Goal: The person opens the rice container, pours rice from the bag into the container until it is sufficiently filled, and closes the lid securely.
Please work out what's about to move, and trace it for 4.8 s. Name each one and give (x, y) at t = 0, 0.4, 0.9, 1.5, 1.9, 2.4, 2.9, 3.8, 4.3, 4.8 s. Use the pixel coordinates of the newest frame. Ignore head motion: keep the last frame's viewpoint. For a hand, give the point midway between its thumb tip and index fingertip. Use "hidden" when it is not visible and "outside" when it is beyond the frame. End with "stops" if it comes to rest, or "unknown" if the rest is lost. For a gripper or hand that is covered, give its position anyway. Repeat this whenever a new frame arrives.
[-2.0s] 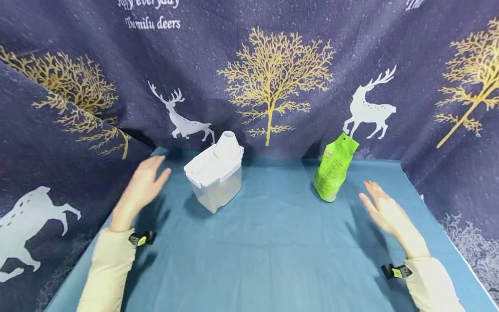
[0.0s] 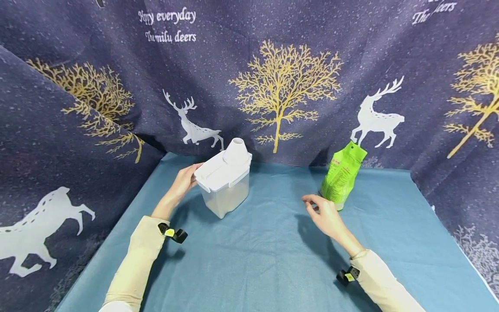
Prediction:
translucent rice container: (227, 197) (227, 197) (227, 197) (227, 197) (226, 197) (225, 197) (225, 198) (232, 204) (235, 207) (238, 210)
white lid with spout cup: (225, 167) (225, 167) (225, 167) (225, 167) (224, 167) (225, 168) (225, 168) (233, 171) (236, 173) (241, 176)
left hand: (199, 165) (201, 165) (203, 168) (205, 165) (207, 163) (207, 162) (206, 164) (215, 170) (218, 172) (224, 175)
right hand: (303, 202) (293, 200) (278, 196) (256, 186) (251, 178) (247, 175) (247, 174) (253, 173) (255, 172) (258, 173)

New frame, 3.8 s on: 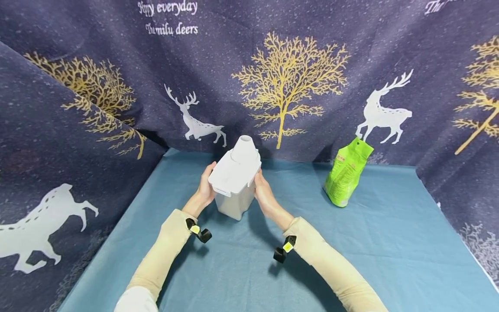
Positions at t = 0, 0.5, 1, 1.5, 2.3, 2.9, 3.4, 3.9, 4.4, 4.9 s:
translucent rice container: (235, 201) (238, 204) (242, 207) (248, 211) (257, 215) (265, 220) (271, 223) (275, 228) (281, 234) (286, 238)
white lid with spout cup: (236, 168) (239, 170) (244, 173) (251, 175) (259, 180) (267, 183) (273, 188) (279, 192) (285, 197) (290, 201)
left hand: (218, 167) (221, 169) (227, 172) (235, 175) (242, 173) (248, 176) (252, 180) (257, 185) (262, 188) (267, 189)
right hand: (256, 169) (259, 169) (261, 170) (266, 174) (274, 179) (281, 181) (290, 184) (294, 189) (301, 189) (305, 191)

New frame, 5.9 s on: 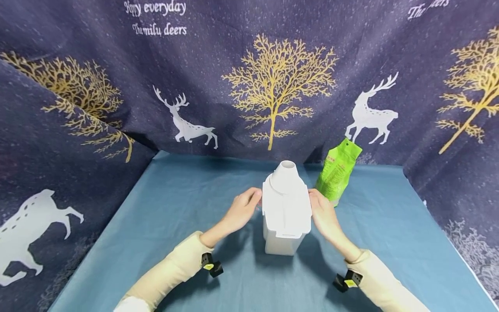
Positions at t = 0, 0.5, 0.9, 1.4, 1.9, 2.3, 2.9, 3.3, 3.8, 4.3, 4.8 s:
right hand: (306, 194) (304, 192) (305, 197) (305, 194) (306, 189) (306, 189) (306, 190) (306, 190) (307, 190) (306, 185) (301, 178)

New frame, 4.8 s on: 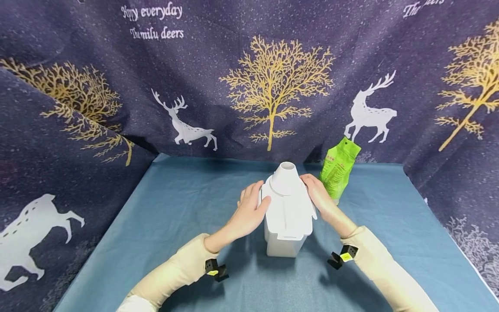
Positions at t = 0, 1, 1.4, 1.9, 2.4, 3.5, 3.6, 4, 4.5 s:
translucent rice container: (284, 244) (284, 244) (284, 244) (285, 248) (284, 248) (275, 247) stops
left hand: (266, 190) (289, 214) stops
right hand: (301, 178) (297, 179) (298, 180) (302, 183) (301, 174) (304, 186) (306, 188) (310, 190) (311, 191)

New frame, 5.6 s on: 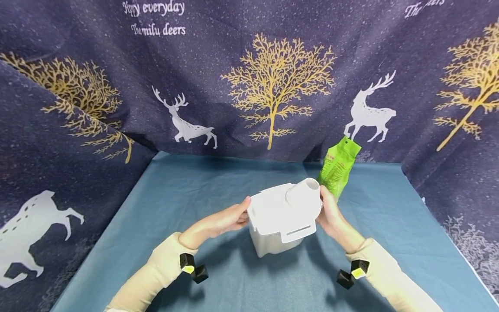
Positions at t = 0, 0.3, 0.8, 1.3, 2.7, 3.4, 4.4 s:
left hand: (254, 202) (255, 201) (257, 195) (258, 193) (248, 201) (248, 197) (249, 190)

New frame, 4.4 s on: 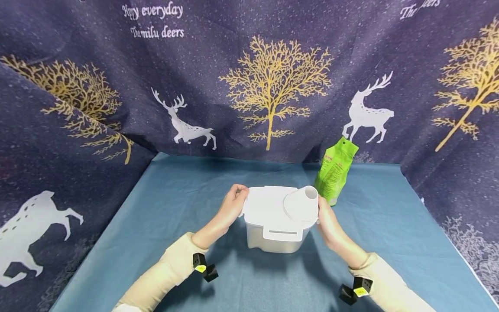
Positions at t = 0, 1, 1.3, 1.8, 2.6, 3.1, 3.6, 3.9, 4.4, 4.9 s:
translucent rice container: (275, 243) (275, 243) (275, 242) (275, 243) (275, 242) (276, 242) (275, 242) (276, 241) (277, 236) (278, 231)
white lid with spout cup: (280, 208) (280, 208) (280, 207) (280, 208) (281, 208) (281, 208) (282, 207) (282, 204) (274, 194) (264, 183)
left hand: (247, 191) (250, 187) (251, 188) (256, 185) (262, 198) (262, 200) (262, 198) (260, 195) (249, 186) (237, 177)

